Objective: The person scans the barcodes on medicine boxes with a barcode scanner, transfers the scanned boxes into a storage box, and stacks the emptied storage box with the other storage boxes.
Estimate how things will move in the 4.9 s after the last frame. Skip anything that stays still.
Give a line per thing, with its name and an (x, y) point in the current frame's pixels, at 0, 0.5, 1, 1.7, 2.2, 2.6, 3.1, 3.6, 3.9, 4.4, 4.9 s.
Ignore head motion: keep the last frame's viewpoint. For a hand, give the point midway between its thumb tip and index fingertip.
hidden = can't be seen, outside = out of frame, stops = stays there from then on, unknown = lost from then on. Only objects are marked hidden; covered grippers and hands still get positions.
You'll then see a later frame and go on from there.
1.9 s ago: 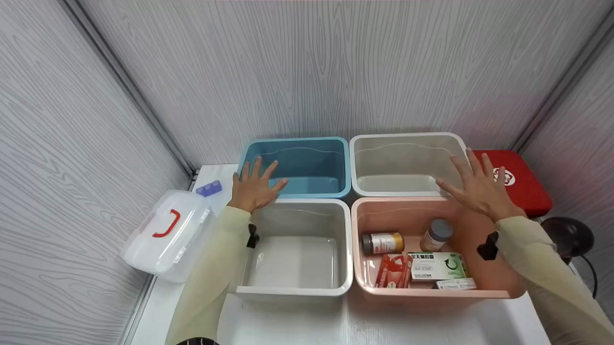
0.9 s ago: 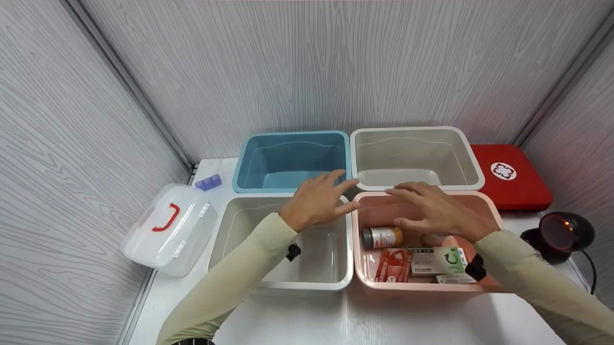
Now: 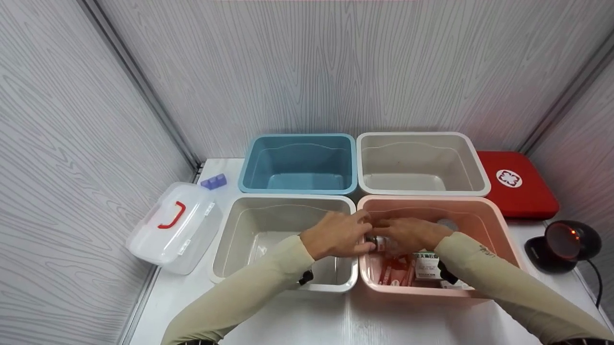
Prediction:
amber pill bottle with gray cap: (380, 243) (388, 238) (396, 232) (464, 180) (509, 187) (536, 208) (538, 234) (539, 250) (541, 254) (565, 203) (500, 142)
right hand: (369, 239) (369, 233) (387, 226) (464, 178) (506, 190) (529, 210) (532, 229) (539, 244) (545, 246) (561, 196) (500, 142)

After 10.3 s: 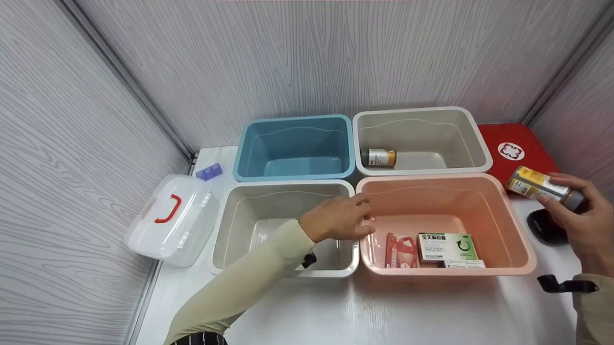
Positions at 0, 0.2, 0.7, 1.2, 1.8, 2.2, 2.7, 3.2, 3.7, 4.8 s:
amber pill bottle with gray cap: (543, 189) (546, 191) (547, 197) (546, 216) (541, 233) (545, 232) (550, 228) (553, 220) (542, 150) (442, 146)
right hand: (541, 182) (543, 184) (543, 195) (542, 208) (547, 226) (555, 227) (554, 223) (551, 211) (541, 140) (433, 131)

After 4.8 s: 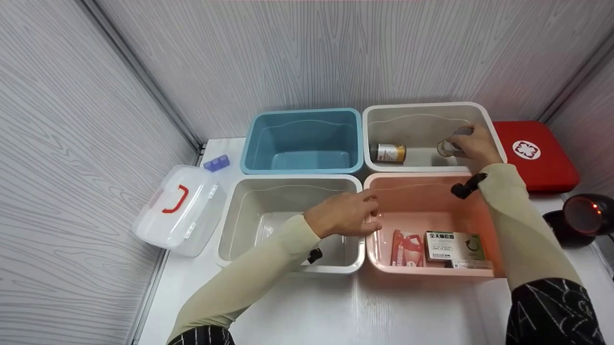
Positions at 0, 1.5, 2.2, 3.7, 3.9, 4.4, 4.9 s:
amber pill bottle with gray cap: (455, 143) (429, 151) stops
red medicine box: (408, 250) (408, 250) (409, 249) (446, 171) (466, 170) (530, 167) (563, 182)
right hand: (446, 127) (396, 228) (399, 230) (447, 166) (466, 156) (533, 150) (569, 169)

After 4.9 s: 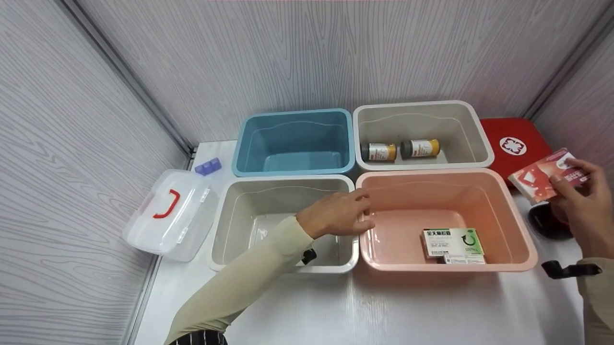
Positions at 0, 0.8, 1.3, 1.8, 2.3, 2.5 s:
red medicine box: (548, 176) (538, 207) (541, 193) (543, 141) (469, 118) (440, 114)
right hand: (553, 164) (538, 198) (550, 183) (555, 131) (474, 107) (447, 104)

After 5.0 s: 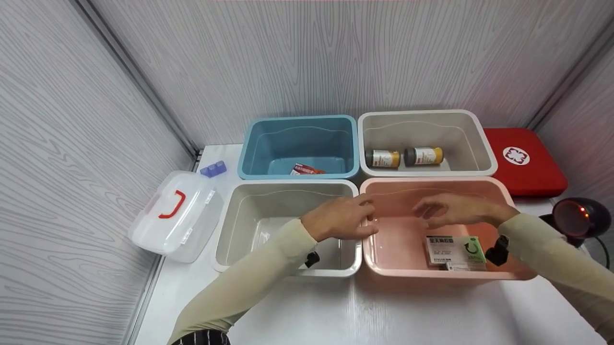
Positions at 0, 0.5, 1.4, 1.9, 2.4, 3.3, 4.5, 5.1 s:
white and green medicine box: (456, 250) (455, 250) (445, 204) (448, 194) (460, 184) (566, 184) (537, 226) (541, 227)
right hand: (412, 215) (427, 244) (437, 194) (454, 184) (470, 176) (567, 181) (535, 224) (541, 227)

